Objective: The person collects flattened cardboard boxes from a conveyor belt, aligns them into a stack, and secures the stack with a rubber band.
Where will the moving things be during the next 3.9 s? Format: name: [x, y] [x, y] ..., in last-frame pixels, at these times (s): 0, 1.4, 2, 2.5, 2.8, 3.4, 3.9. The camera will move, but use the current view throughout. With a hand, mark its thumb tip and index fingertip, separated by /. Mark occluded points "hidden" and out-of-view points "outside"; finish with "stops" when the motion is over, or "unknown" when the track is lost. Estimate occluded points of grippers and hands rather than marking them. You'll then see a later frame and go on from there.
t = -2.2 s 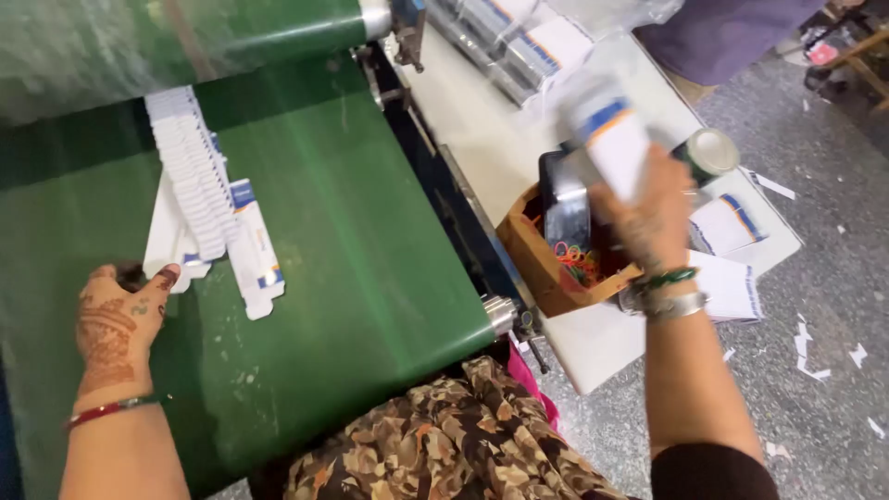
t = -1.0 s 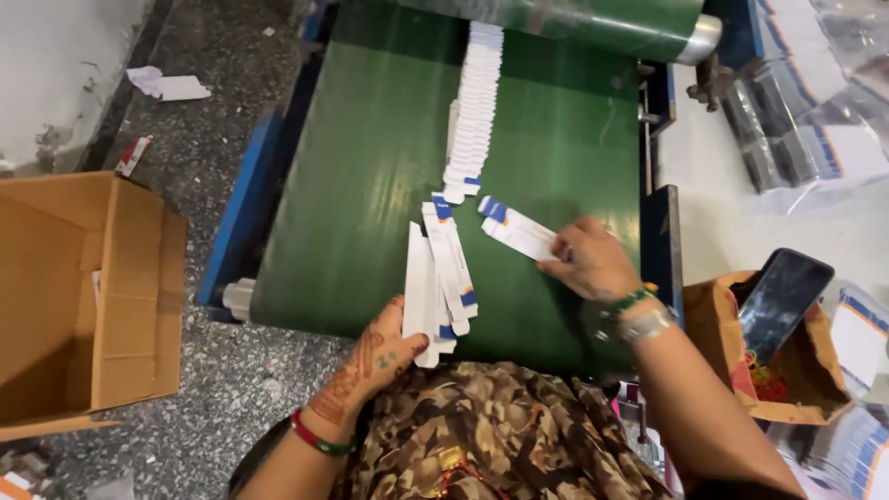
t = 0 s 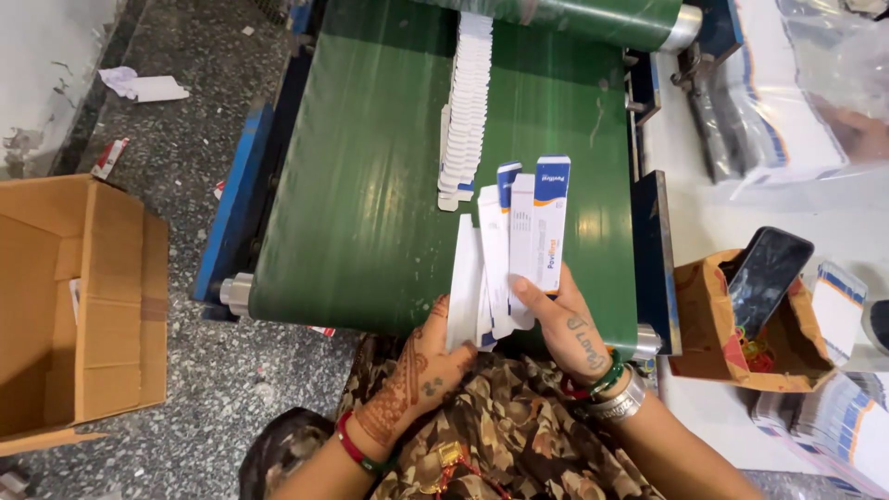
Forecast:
small bunch of white and blue flat cartons: [507, 257] [521, 261] [505, 253] [582, 228] [506, 281] hidden hidden
stack of white and blue flat cartons: [465, 111] [465, 111] [465, 111] [465, 111] [465, 111] [473, 140] [481, 124]
left hand: [470, 339]/[464, 291] [466, 266]/[478, 255] [487, 271]/[503, 258] [410, 270]/[425, 259] [409, 233]/[421, 233] [463, 147]/[454, 132] [466, 54]/[476, 61]
right hand: [518, 285]/[521, 251] [525, 301]/[535, 267] [517, 292]/[519, 260] [597, 263]/[619, 221] [516, 293]/[524, 249] [492, 136]/[460, 136] [503, 36]/[474, 47]

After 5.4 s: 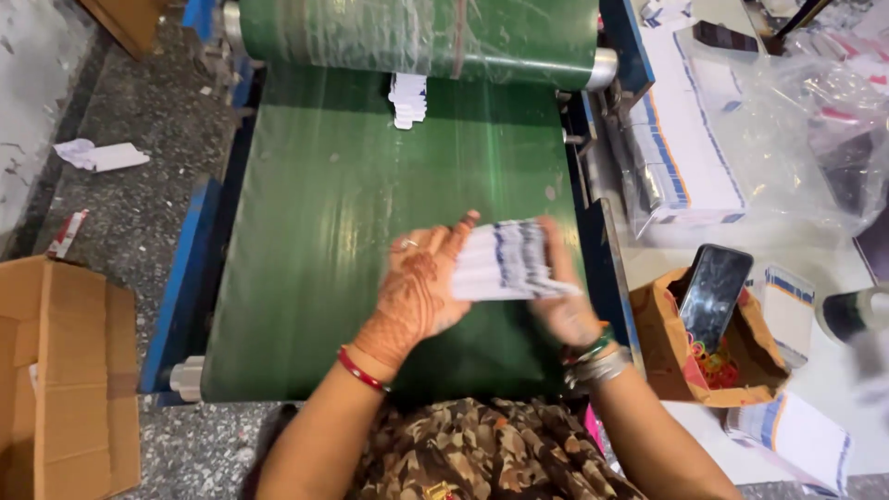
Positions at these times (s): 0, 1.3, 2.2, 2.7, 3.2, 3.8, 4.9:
stack of white and blue flat cartons: [493, 261] [480, 261] [430, 261] [443, 259] [436, 255] [443, 308] [451, 362]
left hand: [469, 290]/[464, 218] [409, 109]/[409, 121] [398, 284]/[399, 232] [427, 306]/[418, 226] [425, 285]/[415, 231] [431, 368]/[403, 281] [456, 404]/[469, 356]
right hand: [536, 280]/[542, 229] [504, 310]/[502, 244] [437, 301]/[426, 221] [537, 226]/[547, 185] [644, 277]/[645, 257] [703, 343]/[704, 349] [516, 318]/[515, 306]

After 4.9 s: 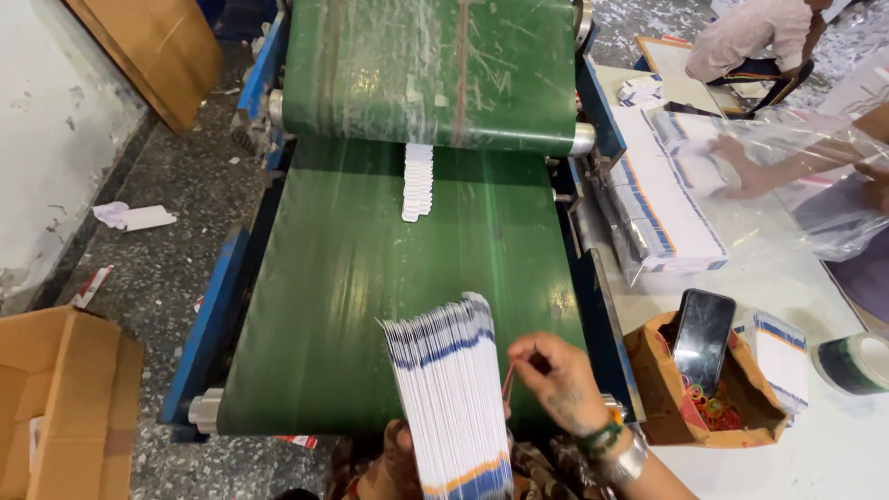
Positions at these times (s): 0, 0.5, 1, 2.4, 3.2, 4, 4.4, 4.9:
stack of white and blue flat cartons: [451, 403] [407, 389] [451, 323] [424, 329] [822, 364] [751, 290] stops
left hand: [457, 447]/[470, 405] [449, 437]/[428, 354] [459, 379]/[407, 303] [387, 349]/[365, 303] [379, 329]/[361, 303] [382, 336]/[371, 309] [389, 350]/[379, 324] [391, 352]/[380, 325]
right hand: [512, 365]/[511, 353] [537, 349]/[533, 354] [517, 454]/[490, 361] [455, 353]/[472, 280] [770, 410]/[866, 408] [729, 365]/[732, 340] [706, 411]/[716, 408] [721, 369]/[717, 365]

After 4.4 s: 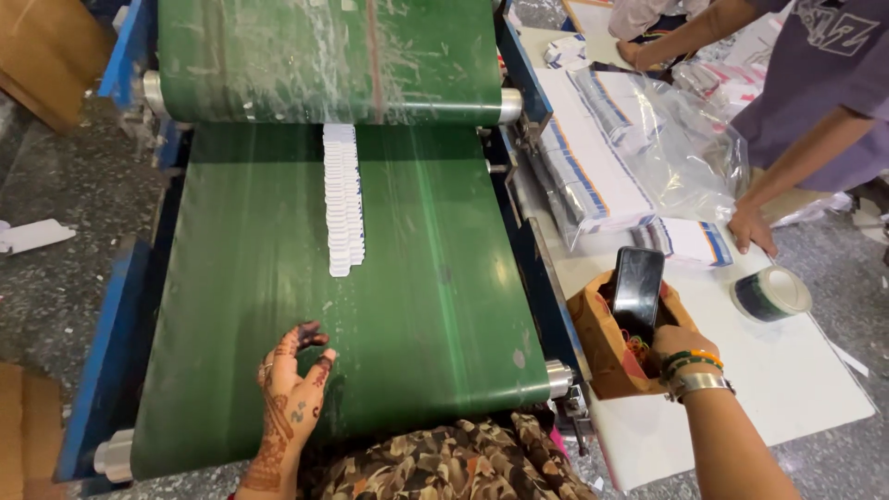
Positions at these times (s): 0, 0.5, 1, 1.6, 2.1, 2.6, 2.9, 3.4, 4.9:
stack of white and blue flat cartons: [343, 199] [343, 199] [343, 199] [343, 199] [343, 214] [334, 171] [337, 176] [343, 192] [340, 202]
yellow-green rubber band: hidden hidden [477, 340] [398, 342] hidden hidden hidden hidden hidden
left hand: [329, 352]/[315, 326] [332, 354]/[316, 327] [468, 367]/[456, 329] [392, 368]/[379, 337] [342, 251]/[338, 256] [351, 204]/[328, 184] [355, 215]/[329, 193] [359, 227]/[331, 208] [355, 242]/[330, 220]
right hand: [652, 358]/[660, 354] [662, 318]/[658, 314] [492, 346]/[482, 337] [413, 354]/[403, 356] [378, 237]/[372, 238] [367, 204]/[363, 197] [366, 213]/[363, 203] [371, 227]/[369, 217] [368, 239]/[361, 228]

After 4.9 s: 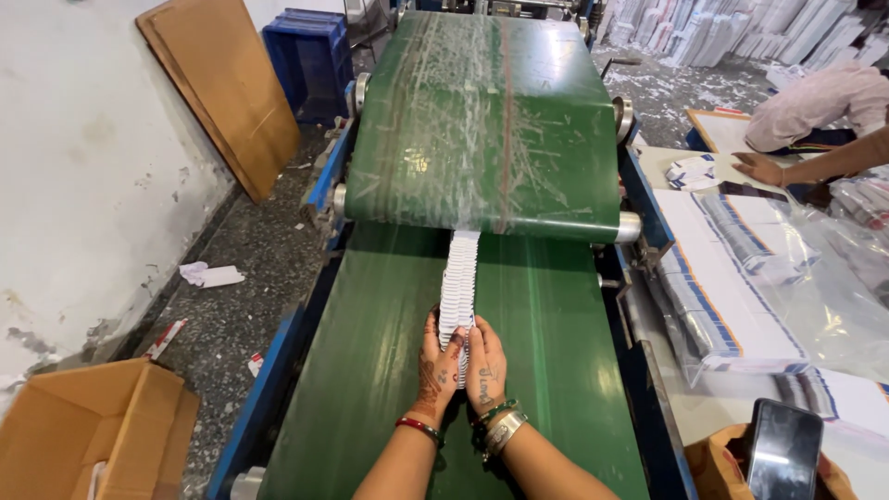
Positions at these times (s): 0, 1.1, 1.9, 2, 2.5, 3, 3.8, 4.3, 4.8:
stack of white and blue flat cartons: [458, 294] [468, 275] [501, 320] [520, 334] [538, 377] [478, 372] [494, 414] [505, 445] [512, 467]
yellow-green rubber band: hidden hidden hidden hidden hidden hidden [541, 404] [577, 449] hidden
left hand: [462, 329]/[443, 304] [454, 242]/[469, 250] [505, 379]/[482, 316] [505, 371]/[471, 300] [534, 420]/[516, 345] [499, 418]/[476, 334] [498, 430]/[510, 397] [516, 498]/[498, 421] outside/[525, 453]
right hand: [474, 328]/[469, 316] [491, 261]/[471, 257] [502, 337]/[503, 325] [502, 368]/[515, 334] [542, 442]/[541, 378] [492, 417]/[514, 337] [575, 394]/[536, 395] [613, 391]/[570, 378] [594, 432]/[569, 413]

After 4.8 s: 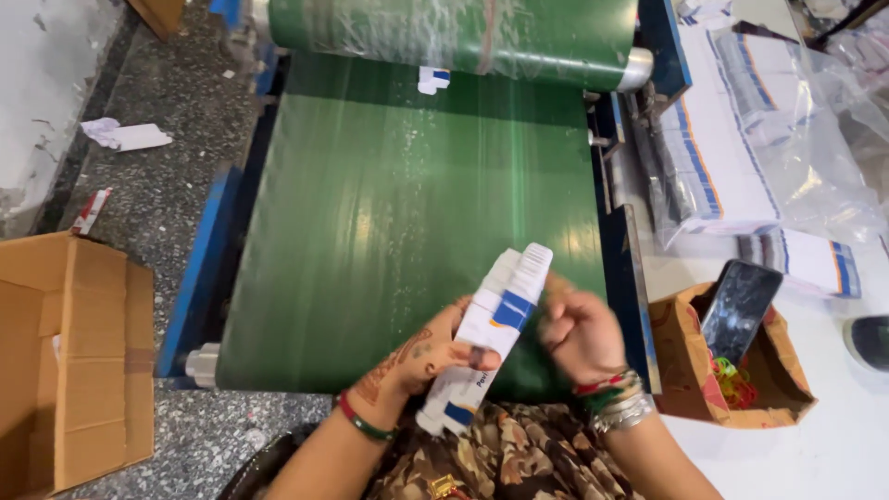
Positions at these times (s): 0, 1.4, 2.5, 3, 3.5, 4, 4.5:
stack of white and blue flat cartons: [486, 333] [486, 291] [473, 305] [449, 288] [442, 304] [535, 283] [544, 289]
few white and blue flat cartons: [432, 81] [429, 70] [412, 89] [377, 179] [129, 234] [9, 297] hidden
left hand: [498, 367]/[496, 316] [442, 98]/[390, 72] [416, 120]/[391, 117] [349, 226]/[356, 213] [124, 306]/[136, 291] [353, 210]/[362, 203] [397, 96]/[410, 93]
right hand: [566, 294]/[542, 277] [511, 331]/[517, 256] [505, 351]/[506, 275] [473, 326]/[480, 258] [468, 338]/[475, 273] [548, 323]/[576, 264] [556, 331]/[583, 265]

